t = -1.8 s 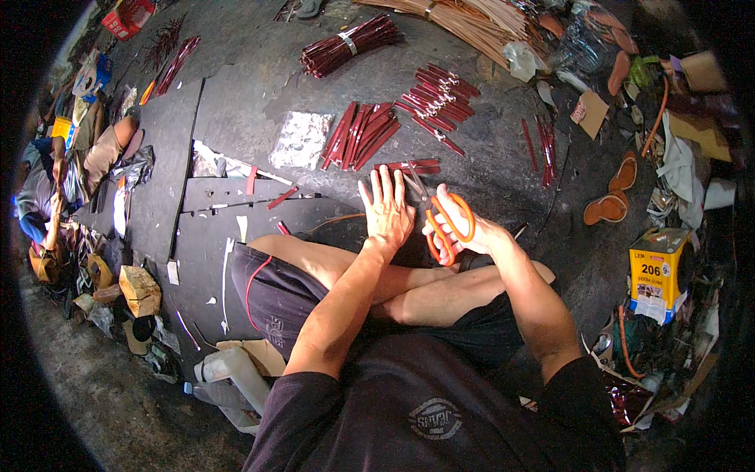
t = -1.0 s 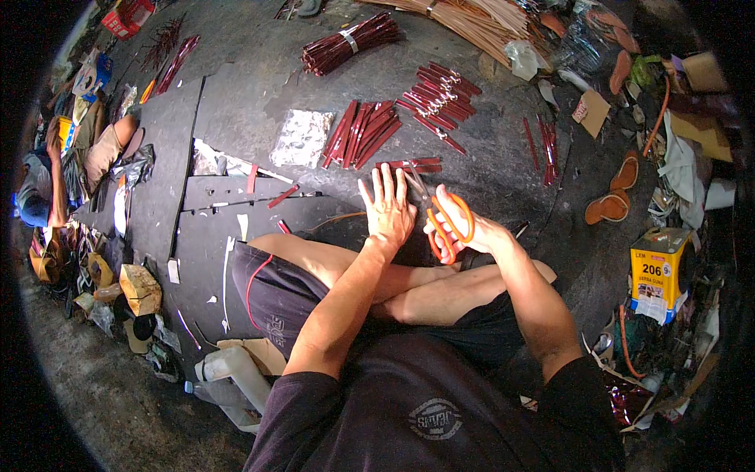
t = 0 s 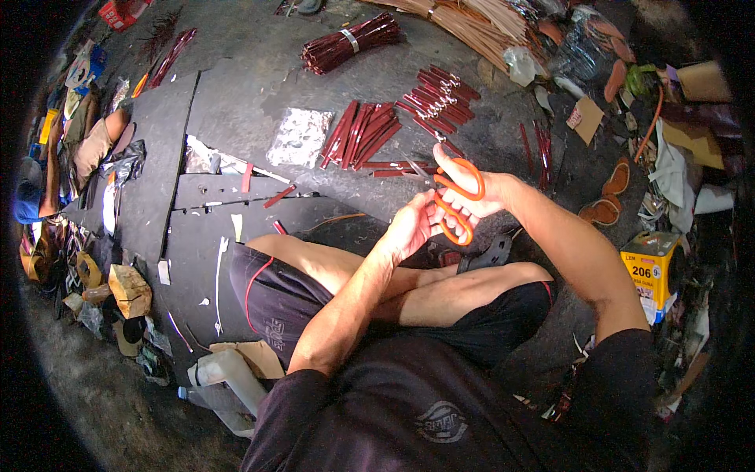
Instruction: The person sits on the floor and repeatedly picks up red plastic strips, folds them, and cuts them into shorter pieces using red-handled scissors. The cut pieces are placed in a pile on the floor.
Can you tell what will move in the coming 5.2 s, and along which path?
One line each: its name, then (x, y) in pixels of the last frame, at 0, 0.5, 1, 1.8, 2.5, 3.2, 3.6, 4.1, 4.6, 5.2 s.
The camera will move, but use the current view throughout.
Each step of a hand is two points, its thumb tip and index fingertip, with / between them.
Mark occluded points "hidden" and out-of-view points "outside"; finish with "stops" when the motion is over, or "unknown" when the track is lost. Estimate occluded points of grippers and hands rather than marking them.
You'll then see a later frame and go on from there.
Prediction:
orange-red handled scissors: (445, 192) (443, 177) (445, 198) (443, 232) (472, 245) (457, 236) (455, 234) (461, 212) (456, 198) (455, 232)
dark red plastic strip: (403, 173) (403, 173) (403, 173) (412, 189) stops
left hand: (427, 191)/(447, 196) (433, 185)/(449, 186) (407, 196)/(401, 196) (395, 184)/(388, 182) (396, 187)/(390, 187) (399, 189)/(391, 187) (399, 188)/(391, 187) (399, 187)/(387, 182) (450, 210)/(466, 216) (407, 204)/(390, 201)
right hand: (442, 147)/(443, 220) (420, 134)/(447, 210) (423, 177)/(446, 223) (437, 210)/(432, 252) (487, 210)/(454, 268) (461, 202)/(447, 255) (457, 204)/(449, 258) (444, 172)/(465, 241) (432, 154)/(457, 230) (452, 201)/(456, 256)

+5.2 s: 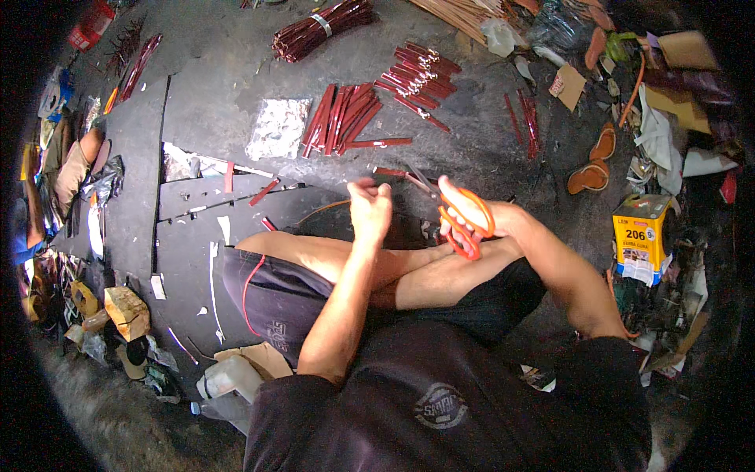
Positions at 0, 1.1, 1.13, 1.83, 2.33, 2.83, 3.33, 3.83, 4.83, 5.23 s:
orange-red handled scissors: (449, 209) (462, 220) (462, 218) (449, 214) (448, 212) (449, 213) (445, 207) (432, 188) (474, 233) (485, 175)
dark red plastic strip: (402, 175) (399, 185) (399, 184) (401, 178) (401, 179) (403, 179) (402, 177) (397, 181) (410, 183) (417, 185)
left hand: (396, 185)/(378, 183) (392, 176)/(387, 171) (390, 176)/(386, 171) (385, 176)/(372, 174) (385, 176)/(374, 175) (386, 176)/(374, 175) (387, 178)/(378, 174) (385, 182)/(383, 176) (376, 177)/(374, 173) (391, 174)/(383, 165)
right hand: (444, 178)/(452, 234) (481, 188)/(452, 243) (478, 184)/(451, 240) (457, 177)/(445, 240) (456, 176)/(444, 238) (455, 177)/(444, 238) (448, 164)/(444, 234) (417, 140)/(437, 209) (464, 199)/(462, 244) (489, 190)/(495, 170)

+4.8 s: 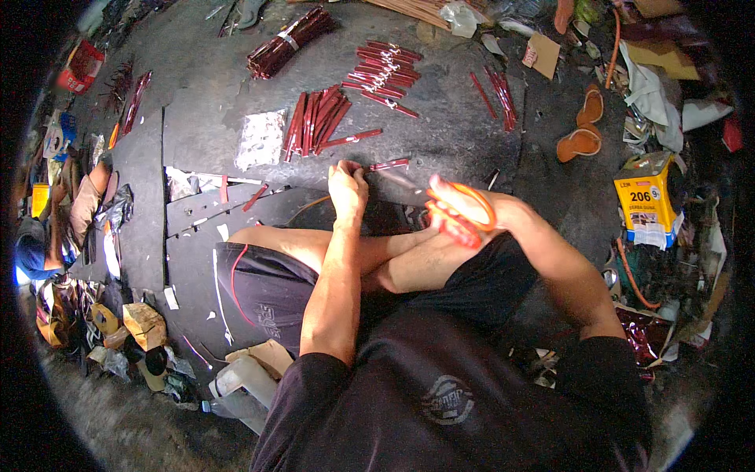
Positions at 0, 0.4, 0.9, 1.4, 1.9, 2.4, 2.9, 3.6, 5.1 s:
orange-red handled scissors: (446, 206) (464, 155) (472, 158) stops
small metal buckle: hidden hidden hidden hidden hidden (375, 172) (382, 212) (384, 211) (387, 172)
left hand: (359, 171)/(356, 168) (372, 167)/(363, 159) (265, 147)/(261, 150) (268, 143)/(262, 143) (296, 136)/(294, 134) (372, 181)/(378, 173) (367, 215)/(381, 205) (369, 214)/(380, 206) (355, 175)/(353, 173)
right hand: (431, 175)/(441, 222) (472, 169)/(476, 149) (437, 143)/(452, 127) (424, 154)/(434, 136) (407, 160)/(397, 141) (390, 176)/(390, 167) (395, 235)/(382, 194) (397, 226)/(393, 200) (407, 176)/(401, 172)

